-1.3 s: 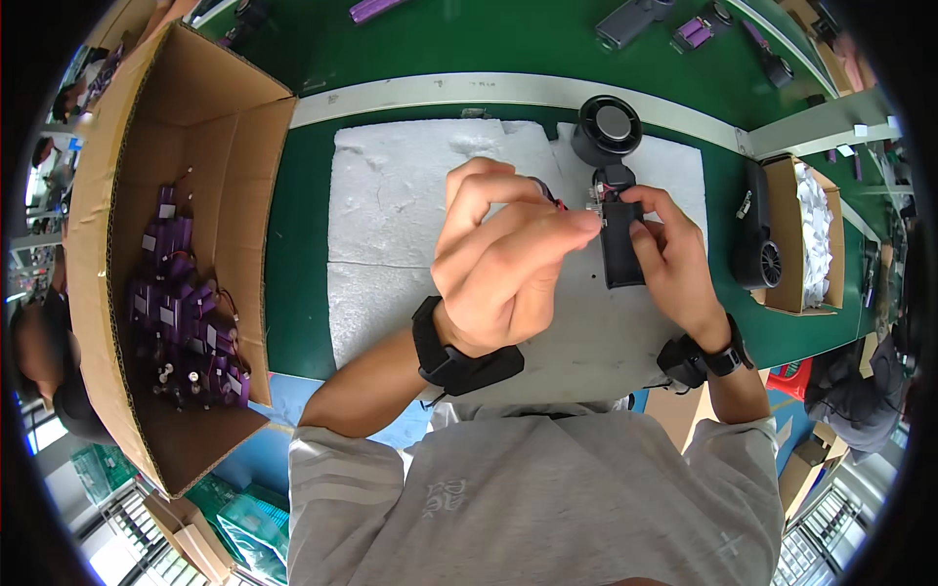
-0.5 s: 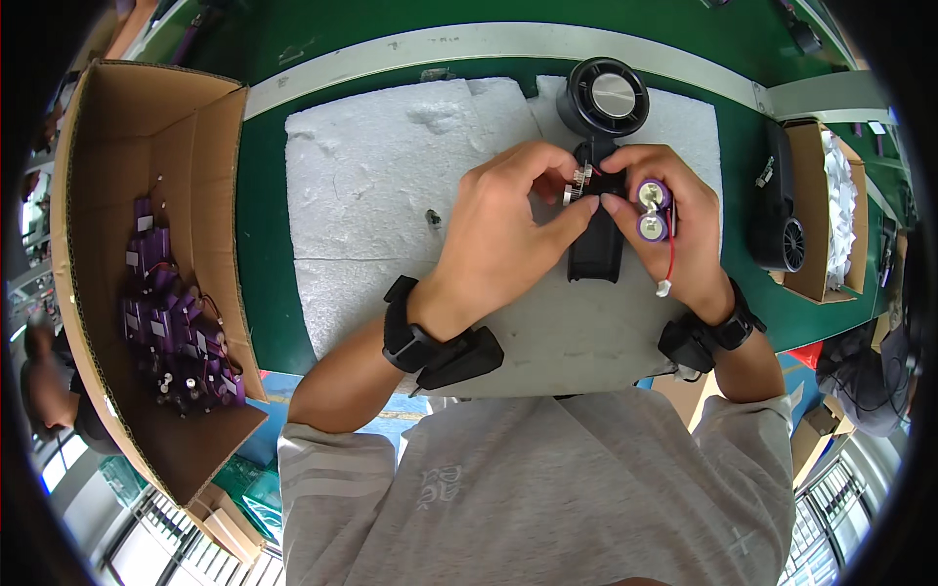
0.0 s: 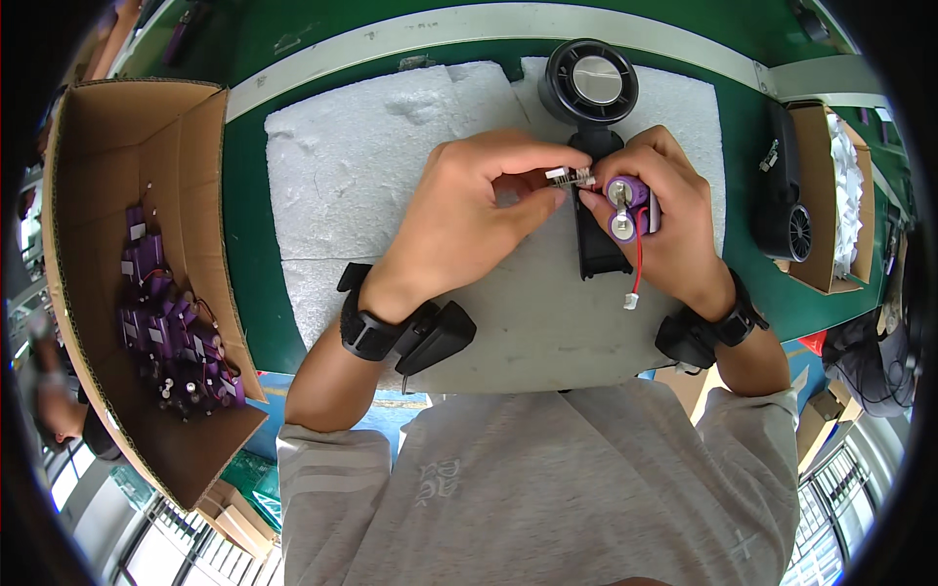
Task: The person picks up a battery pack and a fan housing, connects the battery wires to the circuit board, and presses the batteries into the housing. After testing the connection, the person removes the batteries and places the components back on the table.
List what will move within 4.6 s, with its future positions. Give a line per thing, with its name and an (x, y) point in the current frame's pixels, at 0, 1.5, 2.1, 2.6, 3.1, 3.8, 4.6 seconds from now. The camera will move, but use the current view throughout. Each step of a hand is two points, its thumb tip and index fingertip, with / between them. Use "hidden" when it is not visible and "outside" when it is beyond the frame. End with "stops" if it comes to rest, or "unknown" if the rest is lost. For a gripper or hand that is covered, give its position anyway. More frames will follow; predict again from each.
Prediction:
black handheld fan housing: (596, 144) (593, 162) stops
purple battery pack: (630, 208) (671, 220) (664, 216) (664, 210) (654, 215) (648, 224) (649, 213)
small green circuit board: (569, 177) (553, 192) (551, 184) (550, 178) (551, 176) (564, 171) (588, 173)
left hand: (546, 195)/(571, 164) (570, 210)/(570, 188) (580, 199)/(578, 194) (563, 212)/(580, 177) (554, 213)/(578, 165) (559, 200)/(581, 150) (561, 193)/(592, 145)
right hand: (593, 198)/(608, 181) (617, 186)/(616, 187) (604, 204)/(602, 188) (601, 202)/(596, 189) (593, 207)/(591, 194) (594, 208)/(593, 194) (597, 192)/(606, 151)

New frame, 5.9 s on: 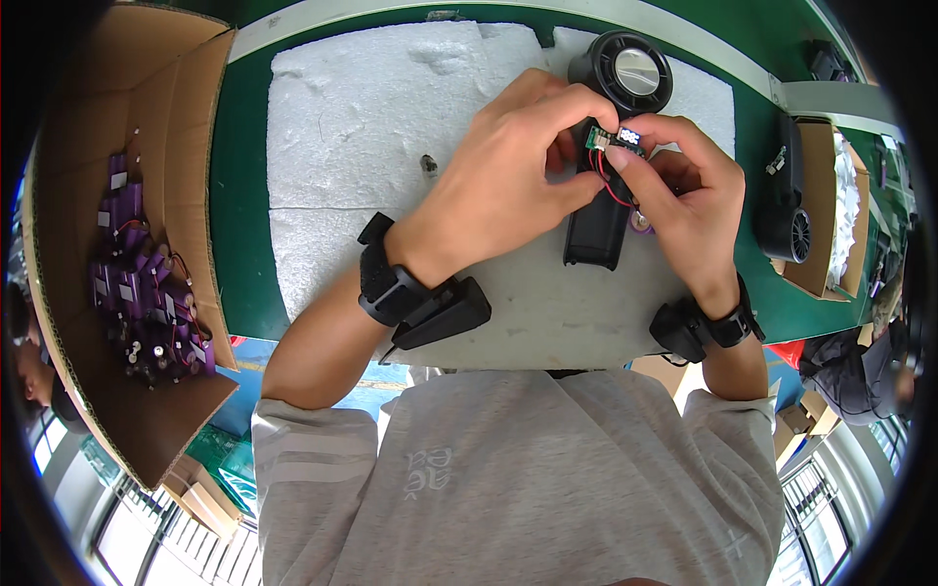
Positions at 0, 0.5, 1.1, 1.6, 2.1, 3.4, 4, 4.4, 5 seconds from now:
black handheld fan housing: (611, 139) (611, 140) (612, 139) (612, 140) (606, 133) (583, 108) (579, 106) stops
purple battery pack: (645, 217) (655, 219) (649, 216) (654, 210) (671, 214) (635, 157) (630, 157) (637, 157) (646, 159)
small green circuit board: (613, 141) (616, 154) (609, 153) (610, 157) (617, 156) (586, 129) (581, 129) (576, 128) (573, 127)
left hand: (581, 173)/(613, 126) (585, 180)/(613, 133) (582, 177)/(591, 135) (589, 157)/(610, 139) (583, 150)/(614, 135) (559, 148)/(594, 115) (554, 147)/(591, 116) (553, 143)/(586, 111) (547, 143)/(581, 113)
right hand: (614, 159)/(621, 129) (625, 164)/(626, 138) (624, 161)/(623, 134) (623, 158)/(637, 136) (636, 239)/(635, 172) (652, 179)/(657, 166) (651, 179)/(657, 169) (650, 169)/(661, 168) (711, 161)/(715, 155)

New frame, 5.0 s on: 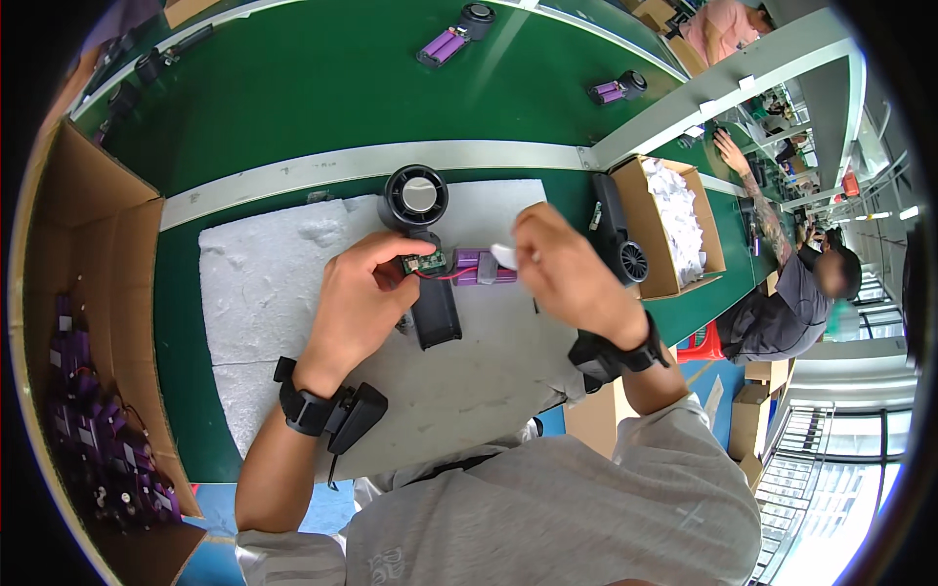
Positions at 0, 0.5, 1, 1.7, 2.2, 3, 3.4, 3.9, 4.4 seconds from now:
black handheld fan housing: (424, 249) (424, 251) (431, 265) (431, 267) (434, 263) (444, 259) (448, 262) (448, 264) (437, 262)
purple battery pack: (485, 267) (484, 266) (502, 322) (482, 354) (467, 339) (462, 325) (462, 331) (460, 332) (451, 323)
small green circuit board: (425, 262) (425, 262) (431, 270) (444, 266) (444, 266) hidden hidden (435, 269) (436, 274)
left hand: (409, 280)/(428, 250) (413, 280)/(427, 247) (418, 293)/(434, 254) (426, 290)/(437, 254) (418, 287)/(437, 253) (414, 286)/(443, 251) (423, 292)/(441, 255) (435, 308)/(440, 252) (434, 310)/(441, 261)
right hand: (535, 247)/(536, 241) (494, 276)/(485, 236) (507, 336)/(456, 266) (494, 387)/(454, 305) (485, 367)/(461, 307) (476, 354)/(460, 307) (469, 354)/(463, 313) (466, 352)/(457, 281) (469, 358)/(445, 285)

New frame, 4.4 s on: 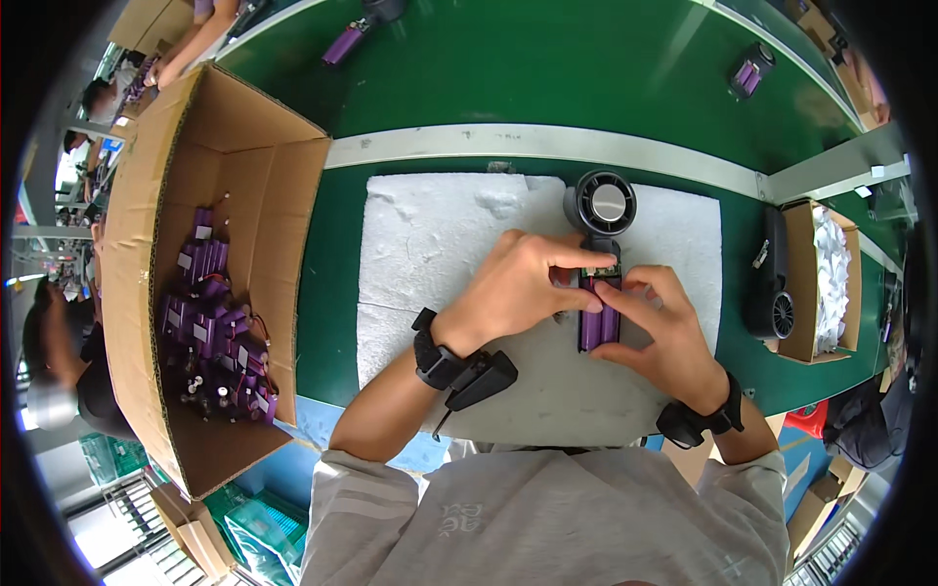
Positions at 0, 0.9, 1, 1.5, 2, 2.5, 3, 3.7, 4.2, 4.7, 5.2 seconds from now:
black handheld fan housing: (601, 252) (675, 43) (675, 43) (675, 43) (675, 43) (675, 43) hidden hidden hidden hidden hidden
purple battery pack: (599, 316) (678, 66) (678, 66) (678, 66) (678, 66) (678, 66) hidden hidden hidden hidden hidden
black handheld fan housing: hidden outside outside outside outside outside (612, 269) (630, 259) (631, 265) stops
purple battery pack: hidden hidden hidden (245, 215) (672, 296) (671, 301) (671, 269) (662, 310) (659, 318) (653, 328) (675, 311)
small green circuit board: hidden hidden hidden hidden outside outside (604, 278) (611, 286) (602, 290) (610, 279) (599, 292)
left hand: (590, 306)/(608, 260) (240, 206)/(218, 196) (234, 222)/(222, 207) (261, 233)/(251, 189) (550, 27)/outside outside (604, 244)/(655, 213) (603, 301)/(618, 275) (591, 304)/(622, 285) (575, 317)/(608, 304) (598, 317)/(613, 297)
right hand: (607, 359)/(607, 285) (647, 277)/(644, 244) (645, 278)/(646, 250) (647, 288)/(643, 266) (665, 272)/(653, 233) (652, 293)/(649, 267) (634, 284)/(664, 206) (623, 294)/(639, 275) (623, 309)/(633, 288) (623, 319)/(628, 298) (635, 315)/(644, 287)

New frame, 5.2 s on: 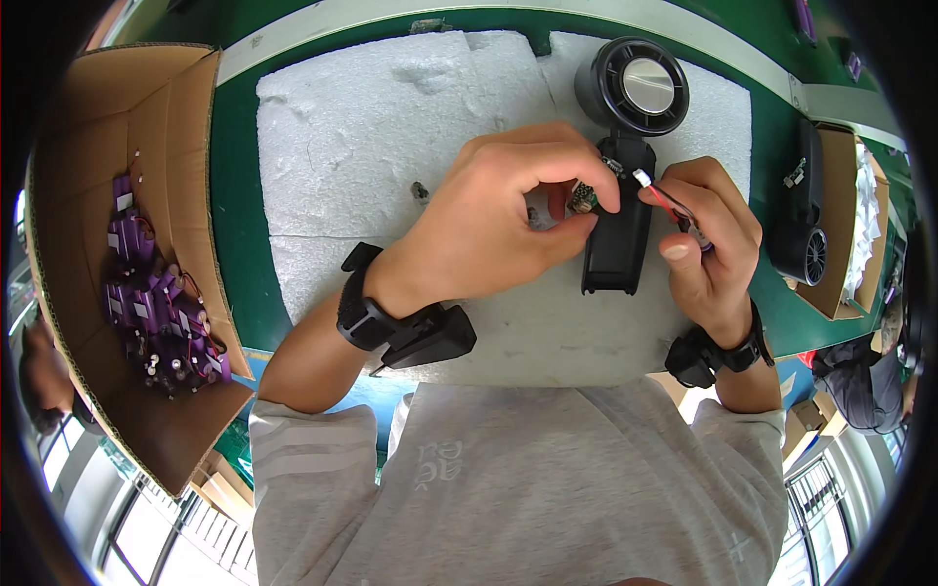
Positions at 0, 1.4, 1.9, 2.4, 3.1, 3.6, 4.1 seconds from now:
purple battery pack: (693, 234) (677, 219) (675, 226) (675, 227) (675, 228) (680, 214) (681, 212)
small green circuit board: (583, 196) (578, 178) (585, 177) (588, 180) (621, 185) (628, 184) (631, 178)
left hand: (582, 227)/(604, 203) (575, 218)/(606, 172) (575, 211)/(601, 164) (574, 211)/(604, 169) (576, 195)/(633, 164) (576, 195)/(615, 164) (581, 193)/(619, 173)
right hand: (636, 232)/(649, 193) (622, 220)/(622, 197) (621, 215)/(623, 200) unknown

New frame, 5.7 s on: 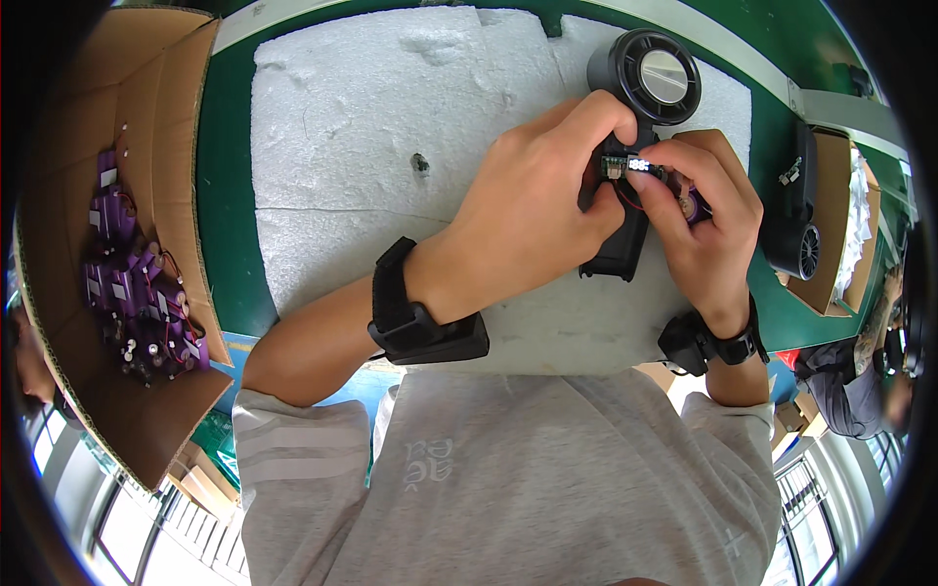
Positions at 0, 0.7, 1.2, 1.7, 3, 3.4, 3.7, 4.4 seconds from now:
black handheld fan housing: (630, 146) (631, 145) (630, 148) (629, 146) (593, 113) (593, 114) (596, 110) (584, 107)
purple battery pack: (692, 201) (696, 203) (696, 206) (690, 227) (636, 166) (639, 169) (642, 169) (655, 168)
small green circuit board: (629, 167) (633, 162) (637, 160) (635, 178) (588, 132) (589, 133) (591, 128) (582, 129)
left hand: (606, 188)/(627, 137) (605, 183)/(622, 136) (612, 177)/(639, 142) (607, 172)/(652, 162) (557, 146)/(604, 117) (560, 149)/(606, 117) (559, 146)/(604, 115) (558, 141)/(602, 111)
right hand: (639, 175)/(646, 152) (641, 171)/(653, 152) (642, 171)/(655, 150) (656, 234)/(657, 181) (658, 198)/(667, 196) (659, 191)/(667, 183) (660, 188)/(670, 179) (674, 192)/(683, 126)

